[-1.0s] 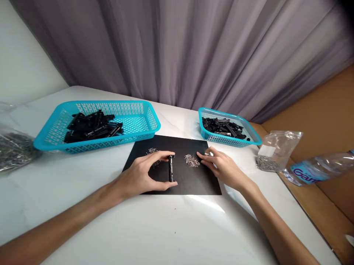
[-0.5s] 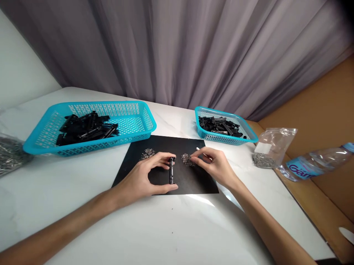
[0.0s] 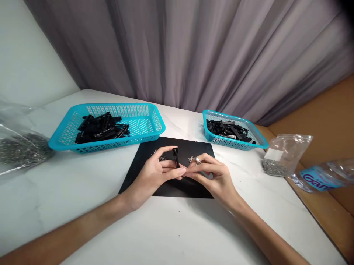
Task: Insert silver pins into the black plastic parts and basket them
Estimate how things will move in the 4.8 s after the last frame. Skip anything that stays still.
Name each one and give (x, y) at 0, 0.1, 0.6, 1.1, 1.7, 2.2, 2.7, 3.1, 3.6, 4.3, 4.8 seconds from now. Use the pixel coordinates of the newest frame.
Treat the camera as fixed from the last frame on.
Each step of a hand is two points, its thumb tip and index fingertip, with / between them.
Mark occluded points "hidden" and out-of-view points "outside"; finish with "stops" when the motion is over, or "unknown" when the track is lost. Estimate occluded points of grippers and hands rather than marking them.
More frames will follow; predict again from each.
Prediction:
black plastic part: (176, 158) (176, 159) (176, 161) (175, 162) (186, 179) (186, 180) (186, 180) (187, 180) (187, 180) (186, 177) (186, 184)
small silver pin: (183, 174) (183, 174) (182, 171) (184, 173) (188, 163) (187, 165) (187, 164) (187, 165) (187, 164) hidden hidden
left hand: (186, 168)/(178, 148) (186, 170)/(178, 149) (184, 173)/(178, 151) (184, 175)/(177, 151) (191, 195)/(189, 163) (192, 197)/(190, 164) (193, 199)/(190, 165) (192, 197)/(191, 163) (188, 191)/(191, 163) (189, 195)/(189, 161) (188, 195)/(191, 170)
right hand: (188, 173)/(183, 173) (188, 175)/(184, 173) (185, 176)/(183, 168) (186, 171)/(187, 176) (194, 163)/(191, 166) (193, 169)/(188, 166) (194, 169)/(188, 167) (196, 169)/(190, 167) (195, 171)/(188, 167) (195, 162)/(189, 160) (188, 171)/(189, 165)

